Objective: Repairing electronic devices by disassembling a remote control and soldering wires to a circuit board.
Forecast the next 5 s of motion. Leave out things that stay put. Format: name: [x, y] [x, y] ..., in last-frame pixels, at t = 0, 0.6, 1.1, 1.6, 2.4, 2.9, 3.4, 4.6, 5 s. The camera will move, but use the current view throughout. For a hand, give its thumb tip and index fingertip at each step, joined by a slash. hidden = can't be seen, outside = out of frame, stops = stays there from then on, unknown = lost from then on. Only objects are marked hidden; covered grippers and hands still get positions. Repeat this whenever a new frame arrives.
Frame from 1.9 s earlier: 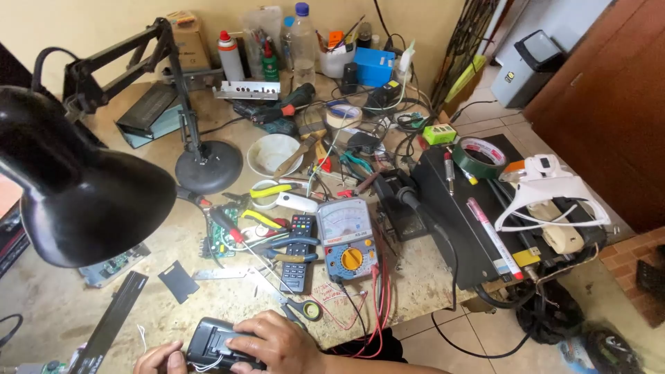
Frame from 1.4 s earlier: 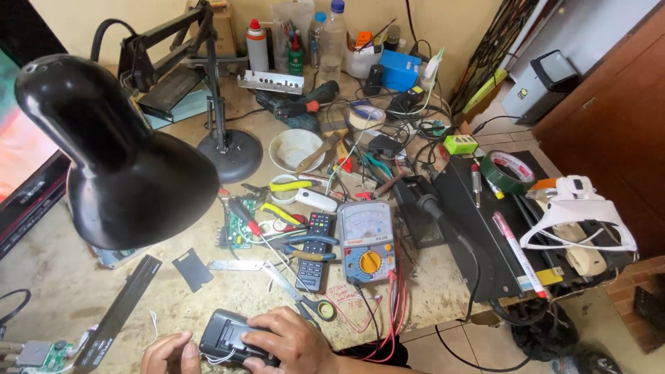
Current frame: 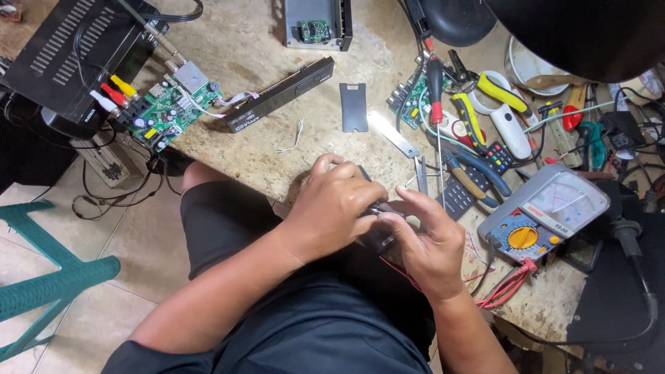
black handheld meter with white wires: [375, 220] [372, 221] [364, 209] stops
left hand: [375, 219]/[381, 197] [371, 220]/[381, 201] [359, 229]/[352, 193] [348, 211]/[345, 207] [345, 216]/[340, 213] [346, 217]/[345, 212] [350, 214]/[345, 210] [346, 213]/[343, 213] [349, 217]/[347, 216]
right hand: [382, 216]/[397, 189] [372, 223]/[383, 214] [384, 223]/[391, 214] [374, 233]/[375, 221] [370, 234]/[362, 224] [369, 233]/[363, 223] [377, 236]/[369, 222] stops

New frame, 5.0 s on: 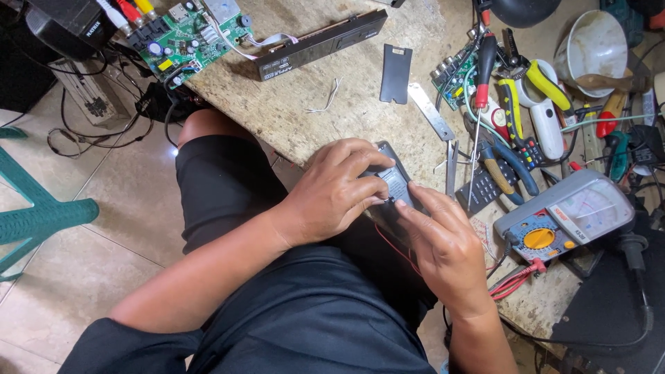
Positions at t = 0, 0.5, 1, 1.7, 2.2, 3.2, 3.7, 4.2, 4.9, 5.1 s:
black handheld meter with white wires: [393, 186] [394, 187] [395, 185] [390, 182] [397, 191] [404, 183] [426, 189] [429, 187] stops
left hand: [380, 195]/[380, 194] [384, 201]/[382, 197] [387, 203]/[385, 198] [383, 198]/[379, 192] [392, 185]/[387, 179] [404, 182]/[392, 132] [419, 182]/[428, 140] [423, 174]/[428, 132] [411, 179]/[422, 142] [411, 177]/[423, 139]
right hand: [405, 222]/[397, 202] [403, 220]/[403, 209] [403, 218]/[402, 207] [407, 216]/[400, 201] [422, 199]/[420, 183] [414, 216]/[421, 196] [430, 226]/[439, 204] [442, 220]/[449, 200] [453, 221]/[463, 203] [437, 222]/[450, 205]

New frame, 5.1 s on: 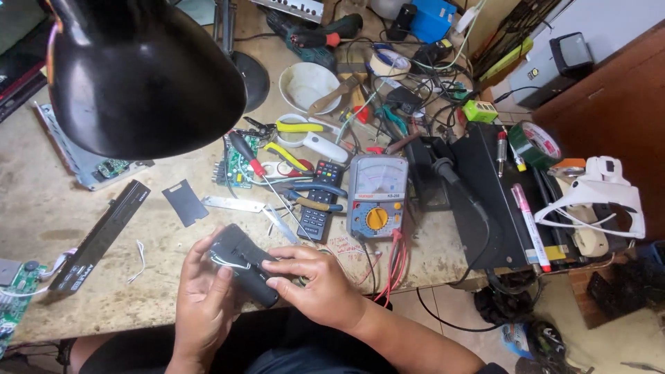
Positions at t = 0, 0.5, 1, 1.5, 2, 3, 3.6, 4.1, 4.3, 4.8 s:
black handheld meter with white wires: [247, 264] [247, 263] [248, 262] [233, 275] stops
left hand: [228, 268]/[217, 236] [226, 267]/[212, 241] [228, 263]/[211, 235] [222, 285]/[220, 275] [241, 290]/[211, 262] [214, 281]/[206, 277] [214, 288]/[205, 279] [207, 283]/[205, 282] [209, 283]/[204, 278] [210, 281]/[203, 272]
right hand: [269, 283]/[263, 265] [268, 285]/[264, 268] [266, 281]/[263, 263] [247, 293]/[244, 277] [263, 261]/[259, 249] [258, 274]/[255, 262] [242, 290]/[239, 276] [244, 286]/[241, 272] [243, 285]/[241, 269] [241, 290]/[239, 277]

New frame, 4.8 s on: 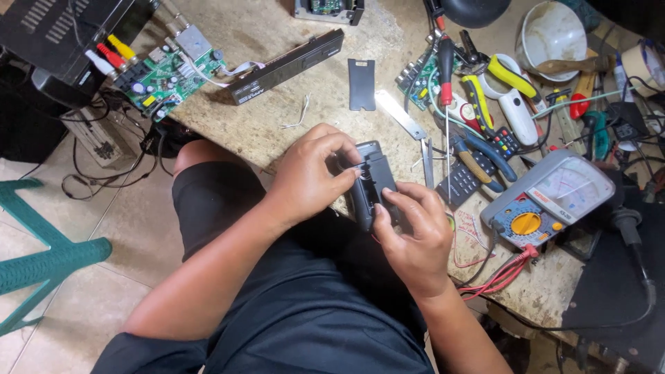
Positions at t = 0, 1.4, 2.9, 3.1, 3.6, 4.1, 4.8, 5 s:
black handheld meter with white wires: [373, 185] [379, 161] stops
black remote control with colored buttons: [477, 168] [477, 168] [477, 168] [477, 168] [477, 168] [480, 164] [486, 133] [490, 134]
pliers with blue and tan handles: [478, 157] [478, 157] [478, 157] [478, 157] [478, 157] [478, 157] [466, 129] [476, 133]
left hand: [354, 176]/[355, 163] [349, 142]/[341, 140] [334, 147]/[334, 141] [327, 141]/[323, 138] [319, 144]/[317, 141] [330, 145]/[327, 143] [333, 150]/[336, 146] [329, 152]/[335, 146]
right hand: [379, 204]/[387, 191] [427, 236]/[441, 223] [430, 230]/[439, 219] [472, 240]/[480, 230] [574, 266]/[595, 258] [448, 185]/[471, 168] [521, 155]/[530, 142] [526, 153]/[549, 139]

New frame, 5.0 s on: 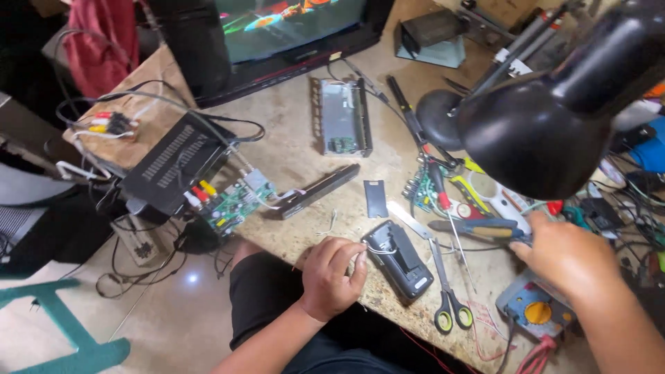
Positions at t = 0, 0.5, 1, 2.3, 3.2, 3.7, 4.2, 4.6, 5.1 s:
black remote control with colored buttons: [486, 228] [544, 243] [463, 241] [381, 268] [349, 320] [321, 280] [327, 279] [333, 280] [325, 288]
left hand: [359, 254]/[364, 248] [366, 252]/[368, 250] [368, 252]/[370, 252] [388, 290]/[378, 247] [364, 329]/[338, 301] [315, 266]/[318, 243] [310, 264]/[331, 247] [318, 265]/[338, 252] [317, 266]/[335, 260]
right hand: [517, 245]/[534, 233] [558, 238]/[566, 214] [450, 244]/[456, 227] [408, 293]/[398, 276] [413, 301]/[404, 301] [412, 307]/[404, 308] [407, 311]/[400, 314] stops

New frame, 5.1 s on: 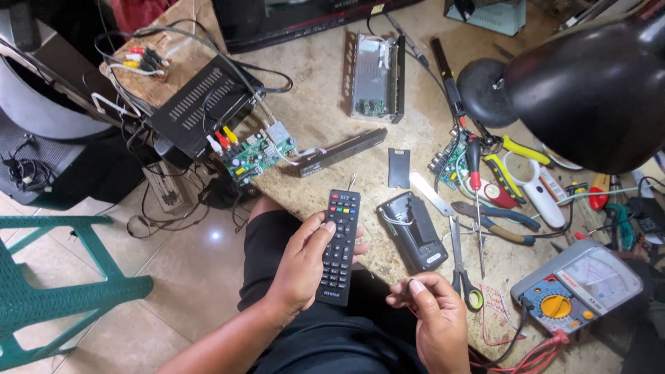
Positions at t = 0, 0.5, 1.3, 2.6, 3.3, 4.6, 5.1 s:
black remote control with colored buttons: [338, 247] [327, 240] [171, 124] [164, 125] [143, 199] [204, 112] [204, 112]
small dark component: [407, 290] [405, 286] [403, 291] [404, 301] [399, 301] [403, 284] [429, 255]
left hand: [332, 225]/[351, 222] [317, 216]/[337, 206] [162, 100]/[153, 87] [168, 100]/[171, 89] [174, 172]/[185, 166] [408, 295]/[416, 271] [399, 277]/[397, 271]
right hand: [416, 285]/[409, 288] [411, 281]/[403, 286] [410, 288]/[405, 289] [411, 296]/[406, 299] [404, 296]/[397, 300] [411, 289]/[406, 293] [431, 262]/[433, 253]

